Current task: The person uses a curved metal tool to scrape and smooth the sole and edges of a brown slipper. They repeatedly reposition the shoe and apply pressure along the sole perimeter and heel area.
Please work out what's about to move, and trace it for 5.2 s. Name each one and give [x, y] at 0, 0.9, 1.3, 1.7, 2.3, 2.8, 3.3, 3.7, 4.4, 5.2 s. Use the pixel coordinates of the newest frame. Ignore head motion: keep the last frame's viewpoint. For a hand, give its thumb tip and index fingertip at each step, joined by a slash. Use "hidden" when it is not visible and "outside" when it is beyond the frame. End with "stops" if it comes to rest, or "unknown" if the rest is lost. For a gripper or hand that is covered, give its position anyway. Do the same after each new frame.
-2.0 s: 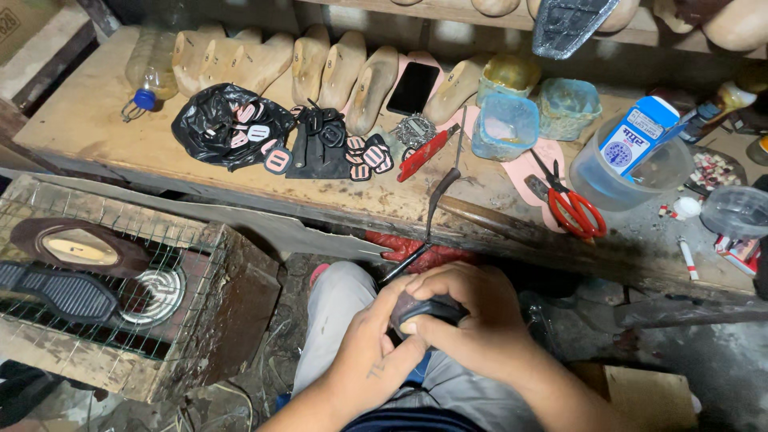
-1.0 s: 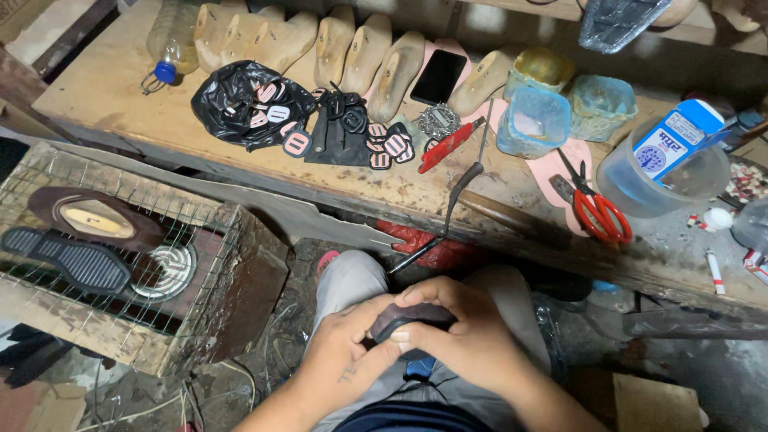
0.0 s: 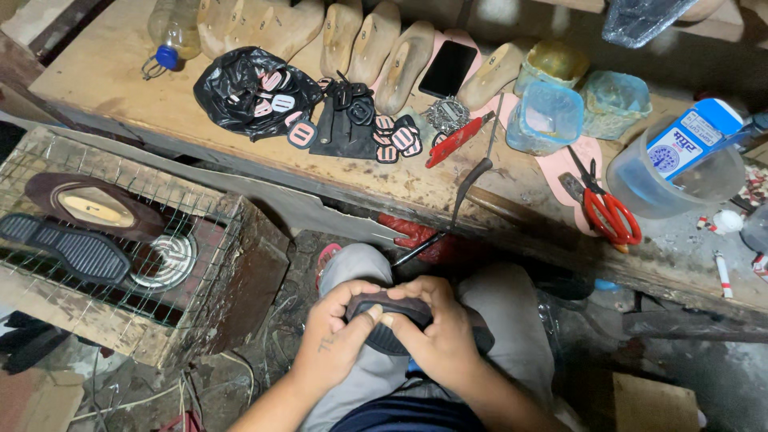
brown slipper with black sole on a wooden last: [406, 322] [367, 328] [368, 325] [384, 326] [382, 323] [368, 321] [306, 286] [292, 262] [302, 236] [303, 268]
curved metal hammer tool with wooden handle: [470, 191] [470, 191] [470, 191] [470, 191] [470, 191] [468, 194] [467, 198] [476, 210] [419, 295] [407, 298]
left hand: [375, 315]/[380, 295] [342, 311]/[341, 308] [344, 314]/[344, 303] [371, 314]/[359, 310] [371, 305]/[357, 304] [346, 348]/[328, 298] [289, 307]/[336, 293] [286, 256]/[324, 264] [310, 241]/[324, 239] [307, 290]/[326, 260]
right hand: [388, 317]/[407, 289] [353, 316]/[364, 300] [371, 334]/[379, 312] [380, 323]/[392, 308] [388, 333]/[399, 300] [413, 328]/[384, 289] [424, 213]/[441, 167] [445, 246]/[455, 226] [352, 306]/[366, 305] [350, 331]/[373, 284]

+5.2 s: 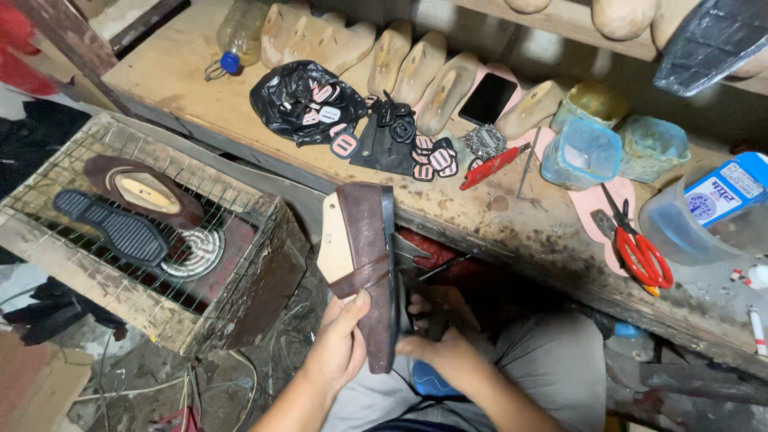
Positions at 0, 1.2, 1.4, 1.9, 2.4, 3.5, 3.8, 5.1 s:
brown slipper with black sole on a wooden last: [362, 271] [393, 332] [398, 337] [394, 333] [396, 315] [391, 322] [392, 317] [343, 340]
curved metal hammer tool with wooden handle: [432, 319] [439, 307] [459, 329] [452, 338] [419, 272] [458, 277] [455, 260] [443, 371]
left hand: [367, 294]/[383, 267] [382, 246]/[374, 259] [382, 246]/[375, 269] [380, 245]/[383, 269] [390, 226]/[388, 247] [394, 238]/[383, 264] [391, 236]/[384, 258] [324, 339]/[345, 318]
right hand: [400, 343]/[423, 297] [414, 339]/[430, 332] [415, 348]/[432, 345] [420, 340]/[431, 341] [406, 299]/[422, 286] [430, 285]/[444, 292] [418, 262]/[432, 272] [395, 409]/[417, 390]

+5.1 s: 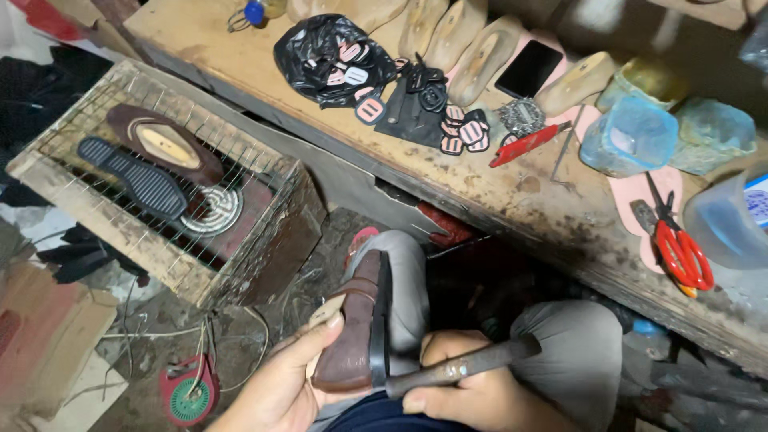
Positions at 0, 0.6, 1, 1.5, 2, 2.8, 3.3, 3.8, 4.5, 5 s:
brown slipper with black sole on a wooden last: [356, 324] [373, 248] [378, 224] [370, 209] [369, 224] [339, 262] [345, 319] [344, 292] [344, 306] [344, 298]
curved metal hammer tool with wooden handle: [462, 366] [437, 308] [442, 288] [423, 261] [427, 258] [416, 330] [414, 332] [367, 272] [407, 289] [405, 249]
left hand: [336, 322]/[359, 300] [363, 262]/[372, 243] [372, 244]/[364, 226] [360, 228]/[355, 204] [360, 245]/[354, 220] [337, 306]/[335, 253] [307, 239]/[352, 245] [333, 215]/[365, 231] [335, 223]/[364, 238] [339, 212]/[360, 236]
right hand: [409, 406]/[435, 388] [400, 318]/[410, 315] [396, 300]/[425, 302] [387, 263]/[399, 274] [390, 257]/[405, 269] [368, 341]/[378, 306] [383, 343]/[387, 341] [349, 309]/[368, 290] [365, 303]/[381, 304] [363, 264]/[379, 267]

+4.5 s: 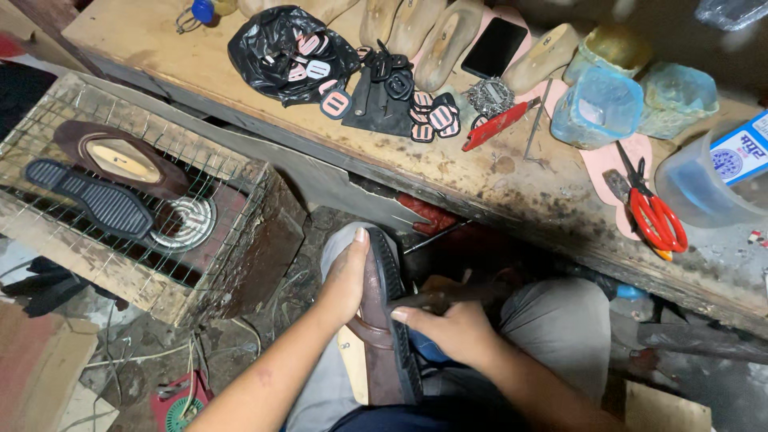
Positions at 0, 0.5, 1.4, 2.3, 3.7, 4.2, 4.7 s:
brown slipper with black sole on a wooden last: [377, 322] [374, 313] [375, 306] [372, 255] [349, 255] [328, 223] [319, 221]
curved metal hammer tool with wooden handle: [444, 296] [437, 254] [440, 228] [464, 289] [434, 287] [424, 313] [424, 329]
left hand: [358, 234]/[387, 245] [359, 221]/[380, 243] [366, 215]/[381, 241] [397, 298]/[366, 219] [340, 272]/[352, 256] [317, 225]/[359, 232] [338, 245]/[321, 207]
right hand: [400, 317]/[417, 315] [394, 274]/[410, 275] [393, 235]/[406, 246] [404, 279]/[427, 287] [373, 313]/[388, 270] [393, 323]/[406, 310] [373, 334]/[405, 334]

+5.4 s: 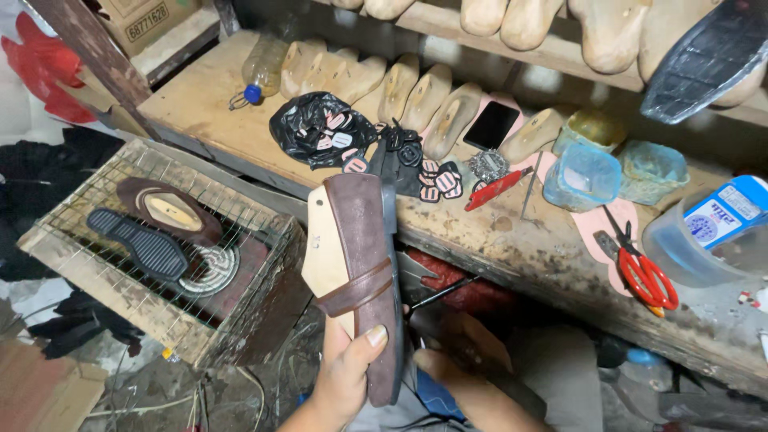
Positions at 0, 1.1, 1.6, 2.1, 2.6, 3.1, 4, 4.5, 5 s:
brown slipper with black sole on a wooden last: [356, 278] [369, 314] [380, 311] [408, 320] [421, 293] [413, 262] [403, 308] [398, 317] [405, 309]
curved metal hammer tool with wooden handle: [470, 360] [428, 324] [434, 302] [514, 338] [502, 343] [467, 291] [498, 355] [513, 352] [426, 326]
left hand: [378, 331]/[381, 288] [361, 252]/[344, 237] [365, 255]/[346, 241] [379, 286]/[358, 274] [393, 264]/[380, 254] [396, 245]/[383, 235] [375, 296]/[363, 281] [372, 305]/[359, 288] [376, 292]/[364, 280]
right hand: [420, 367]/[436, 348] [403, 327]/[409, 338] [412, 304]/[421, 303] [481, 350]/[485, 336] [464, 336]/[472, 338] [434, 290]/[446, 287] [469, 358]/[473, 344] [455, 366]/[473, 353] [423, 346]/[438, 335]

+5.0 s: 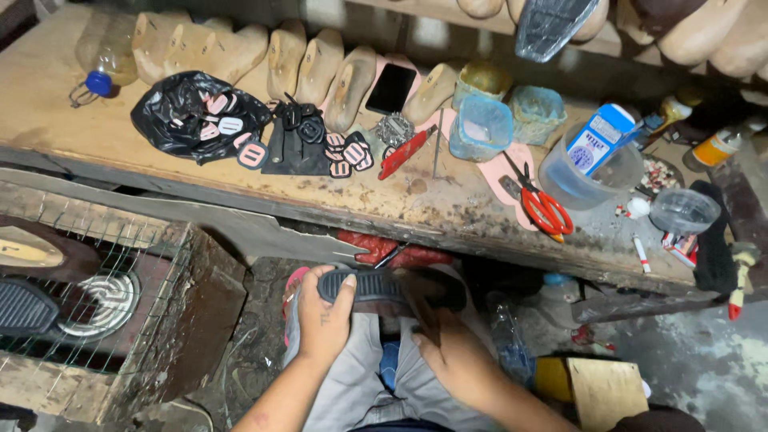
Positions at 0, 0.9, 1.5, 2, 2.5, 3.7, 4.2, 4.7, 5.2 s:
brown slipper with black sole on a wooden last: [390, 289] [389, 299] [387, 301] [411, 304] [420, 256] [372, 281] [363, 270] [366, 274] [368, 278]
curved metal hammer tool with wooden handle: [422, 302] [464, 290] [391, 319] [505, 294] [491, 249] [399, 248] [413, 254] [353, 275] [394, 282]
left hand: [350, 278]/[331, 266] [350, 288]/[336, 276] [356, 321]/[339, 284] [367, 326]/[365, 283] [383, 272]/[381, 240] [356, 300]/[346, 266] [347, 294]/[335, 264] [342, 300]/[333, 269] [337, 303]/[328, 267]
right hand: [425, 326]/[439, 309] [436, 340]/[439, 330] [403, 340]/[410, 349] [507, 321]/[508, 320] [487, 266]/[494, 264] [416, 288]/[421, 270] [403, 294]/[405, 280] [365, 320]/[365, 290] [400, 330]/[406, 293]

